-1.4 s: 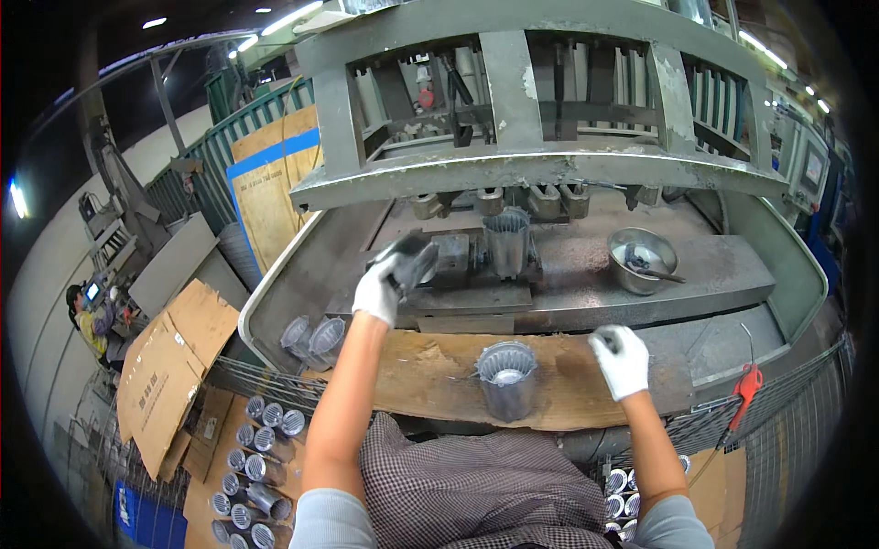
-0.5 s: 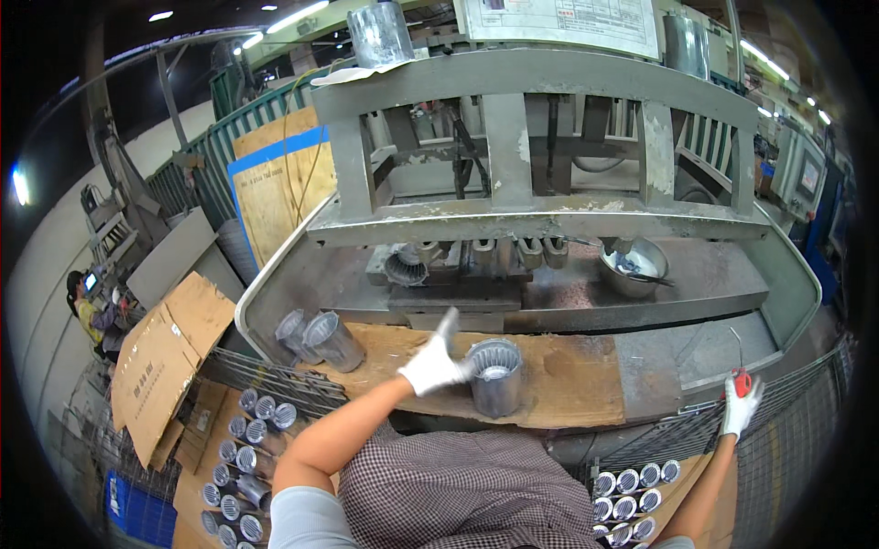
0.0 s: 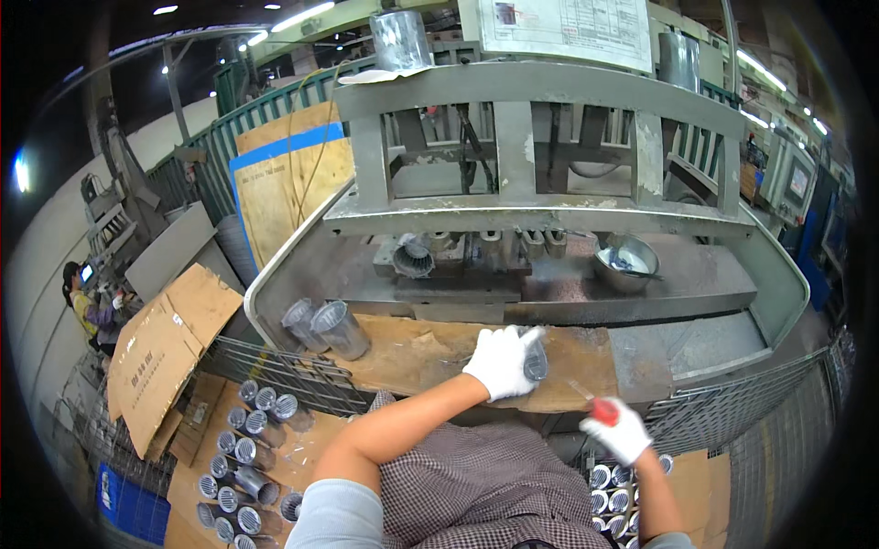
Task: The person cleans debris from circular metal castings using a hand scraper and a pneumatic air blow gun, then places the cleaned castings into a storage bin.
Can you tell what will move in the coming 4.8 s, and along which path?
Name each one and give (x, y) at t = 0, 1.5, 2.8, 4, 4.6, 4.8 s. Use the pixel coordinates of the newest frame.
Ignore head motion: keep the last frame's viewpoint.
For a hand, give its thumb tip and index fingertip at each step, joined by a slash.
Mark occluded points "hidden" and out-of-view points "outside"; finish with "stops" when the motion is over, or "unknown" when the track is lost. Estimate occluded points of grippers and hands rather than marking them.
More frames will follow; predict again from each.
finned cylindrical metal casting: (523, 362) (526, 369) (495, 353) (489, 367) (488, 370) (501, 373)
red air blow gun: (603, 412) (568, 408) (721, 381) (683, 397) stops
small dark-handled brush: (636, 272) (636, 272) (636, 272) (520, 249) (614, 285) (612, 296)
left hand: (536, 382)/(535, 329) (529, 393)/(535, 357) (502, 363)/(476, 313) (502, 379)/(502, 344) (491, 391)/(473, 370) (492, 404)/(480, 381)
right hand: (587, 421)/(600, 401) (554, 419)/(569, 397) (709, 379)/(734, 370) (529, 257)/(537, 254) (619, 279)/(624, 277) (618, 303)/(642, 293)

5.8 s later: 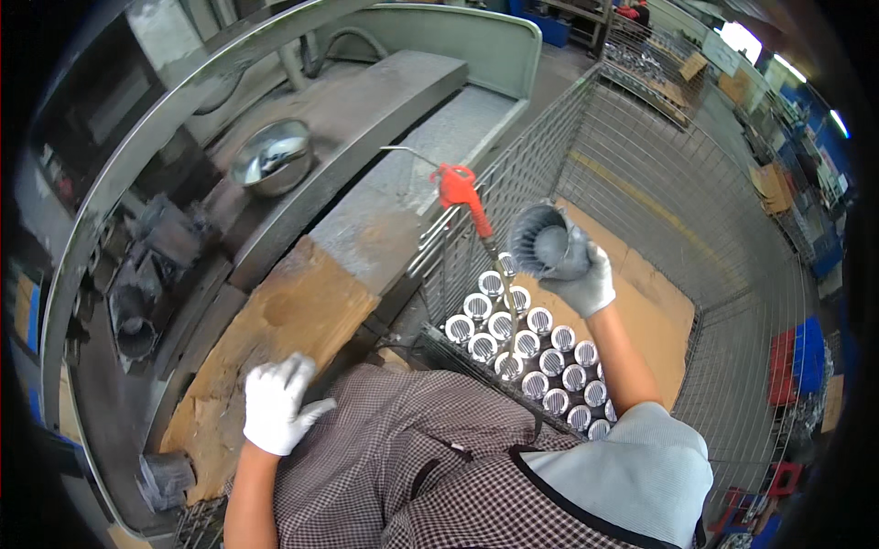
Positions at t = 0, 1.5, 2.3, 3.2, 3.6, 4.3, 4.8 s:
finned cylindrical metal casting: (547, 244) (534, 272) hidden hidden hidden hidden hidden
finned cylindrical metal casting: (169, 474) (169, 474) (158, 478) (194, 399) stops
finned cylindrical metal casting: hidden hidden hidden outside outside (133, 491) (143, 464)
left hand: (337, 409)/(309, 363) (447, 254)/(418, 253) (144, 459)/(142, 468) outside outside (130, 474)/(106, 471) (152, 455)/(141, 458)
right hand: (591, 244)/(554, 230) (529, 247)/(537, 239) (397, 197)/(405, 191) (413, 185)/(418, 180) stops

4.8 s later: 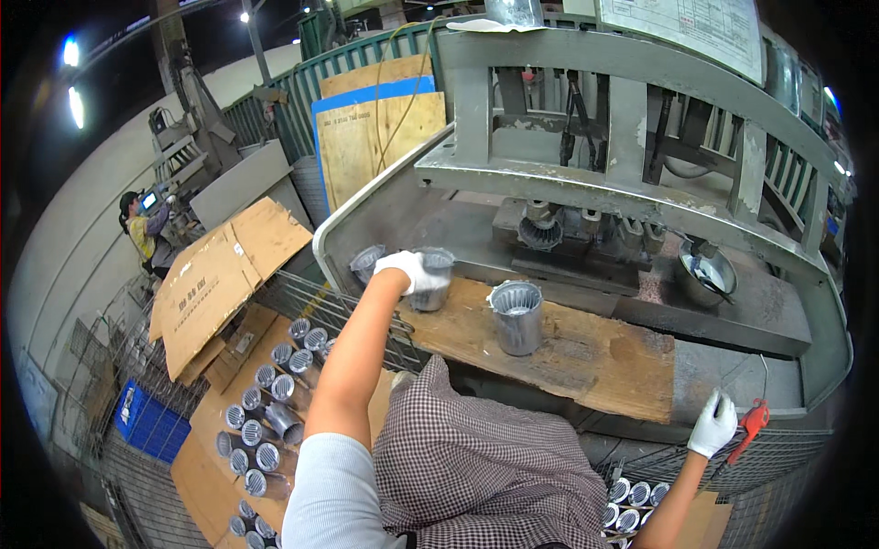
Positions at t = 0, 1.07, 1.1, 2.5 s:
finned cylindrical metal casting: (429, 279) (410, 284) stops
left hand: (443, 288)/(419, 269) (420, 281)/(413, 268) (420, 276)/(412, 263) (509, 326)/(497, 310)

